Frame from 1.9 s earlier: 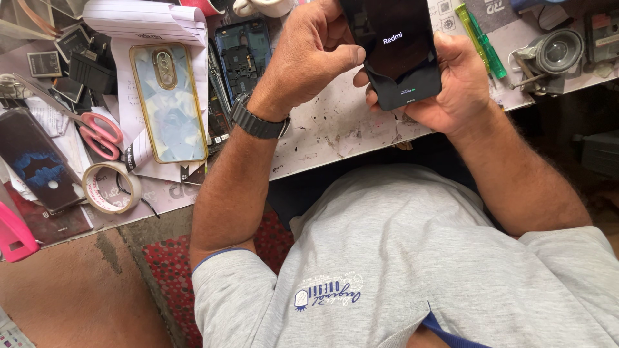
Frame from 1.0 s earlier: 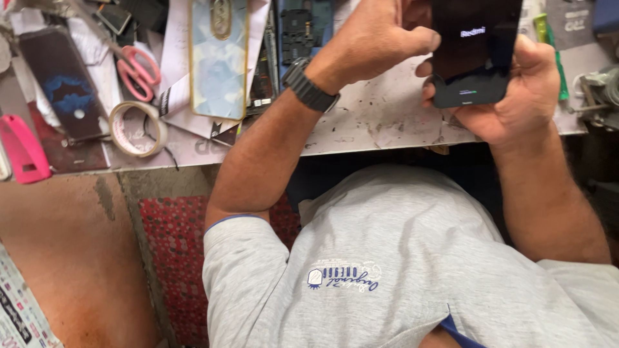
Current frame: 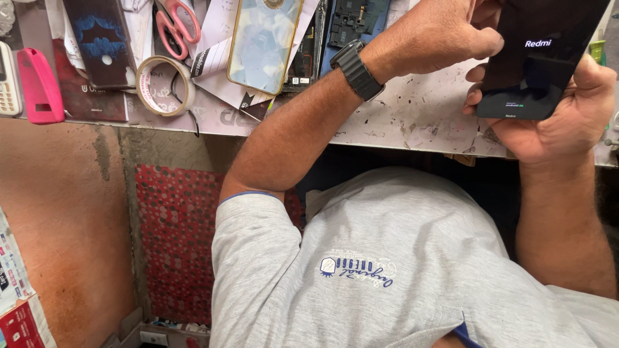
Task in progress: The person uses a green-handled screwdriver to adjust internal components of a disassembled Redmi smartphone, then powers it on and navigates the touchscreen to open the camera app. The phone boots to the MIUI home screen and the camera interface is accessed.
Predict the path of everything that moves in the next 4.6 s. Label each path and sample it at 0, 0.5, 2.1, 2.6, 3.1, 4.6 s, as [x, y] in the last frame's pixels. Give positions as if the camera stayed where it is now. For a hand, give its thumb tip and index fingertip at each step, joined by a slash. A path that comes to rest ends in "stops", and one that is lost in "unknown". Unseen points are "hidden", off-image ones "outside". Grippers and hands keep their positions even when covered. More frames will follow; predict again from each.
black Redmi smartphone: [536, 52] [537, 53] [523, 50] [532, 36] [523, 56] [542, 51]
gold-rimmed patterned phone case: [264, 39] [264, 39] [264, 39] hidden hidden [446, 78]
right hand: [580, 52]/[513, 64] [582, 53]/[517, 65] [575, 48]/[507, 56] [575, 46]/[516, 59] [573, 42]/[511, 50] [604, 43]/[532, 46]

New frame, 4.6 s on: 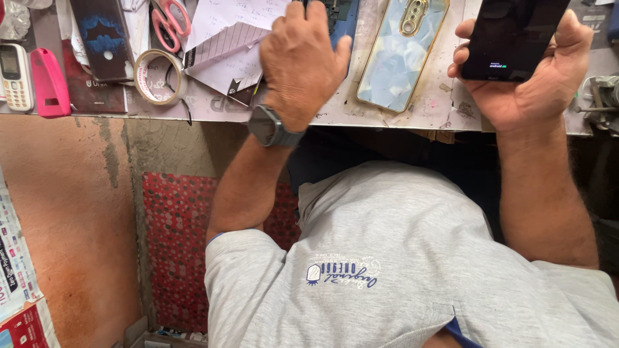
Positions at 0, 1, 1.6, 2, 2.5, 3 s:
black Redmi smartphone: [511, 31] [504, 38] [500, 41] [496, 46] [498, 48] [514, 41]
blue phone back cover: [340, 21] [325, 22] [342, 25] [349, 35] [403, 41] [373, 36]
left hand: [344, 38]/[311, 16] [357, 63]/[315, 35] [351, 60]/[320, 41] [356, 69]/[322, 42] [411, 84]/[375, 55] [379, 72]/[351, 59]
right hand: [568, 18]/[501, 27] [559, 21]/[494, 28] [558, 25]/[490, 32] [554, 27]/[488, 36] [558, 28]/[492, 37] [571, 30]/[502, 39]

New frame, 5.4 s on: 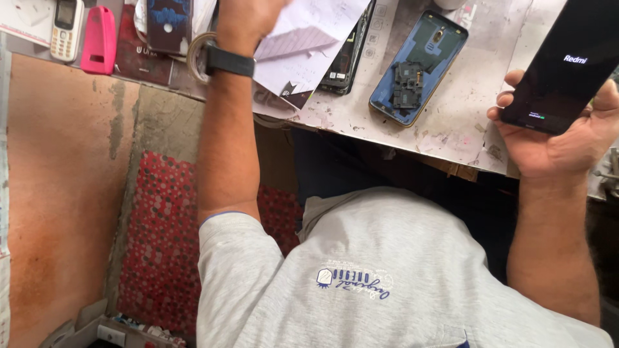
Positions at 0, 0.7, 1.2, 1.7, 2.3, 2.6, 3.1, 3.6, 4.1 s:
black Redmi smartphone: [571, 63] [565, 66] [565, 66] [558, 78] [559, 82] [558, 73] [548, 77] [547, 78] [533, 75]
disassembled black phone: [348, 50] [348, 50] [348, 50] [342, 38] [342, 39] [344, 35] [337, 39] [346, 35] [346, 35]
right hand: [601, 87]/[542, 83] [607, 90]/[539, 85] [599, 85]/[542, 83] [602, 91]/[538, 89] [588, 98]/[535, 93] [600, 95]/[532, 93] [591, 102]/[525, 100] [585, 87]/[528, 83] [583, 79]/[517, 70]

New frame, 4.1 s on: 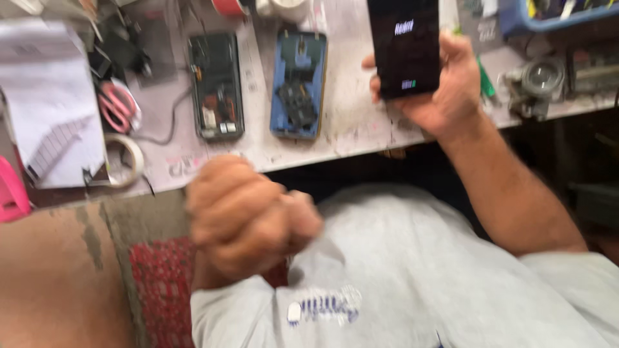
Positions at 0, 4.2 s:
black Redmi smartphone: [404, 41] [421, 30]
left hand: [292, 185]/[270, 222] [215, 8]/[211, 24]
right hand: [446, 27]/[389, 42] [459, 29]/[414, 46]

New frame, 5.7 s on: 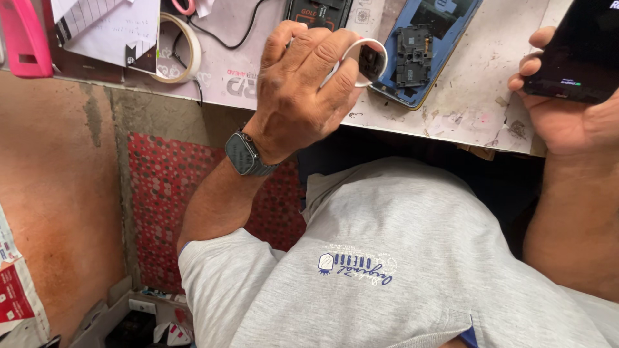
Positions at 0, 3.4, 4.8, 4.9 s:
black Redmi smartphone: [585, 46] [601, 11] [579, 30] [576, 31]
small red cup with white interior: [362, 62] hidden outside outside
left hand: [353, 82]/[353, 60] outside [431, 44]/outside [443, 63]/outside
right hand: outside/[568, 54] outside/[574, 38] outside/[562, 27] outside/[561, 29]

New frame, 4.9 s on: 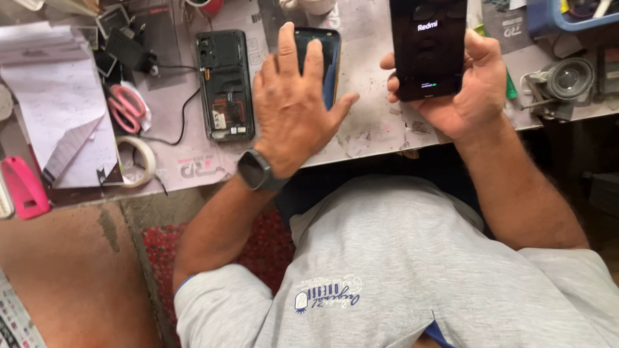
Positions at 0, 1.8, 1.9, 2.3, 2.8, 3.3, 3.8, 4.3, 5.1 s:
black Redmi smartphone: [428, 41] [428, 35] [433, 41] [443, 37] [447, 15] [450, 35] [447, 21] [445, 26] [408, 56]
blue phone back cover: [321, 68] [321, 68] [321, 68] [321, 68] [321, 68] [321, 68] [252, 87] [231, 83] [229, 92]
disassembled black phone: [225, 86] [225, 86] [225, 86] [222, 104] [216, 91] [190, 115] stops
right hand: [471, 32]/[417, 43] [471, 28]/[416, 40] [469, 26]/[418, 41] [487, 24]/[428, 45] [498, 24]/[432, 39] [501, 21]/[436, 41] [501, 22]/[430, 37] [488, 23]/[433, 42] [455, 40]/[396, 54]

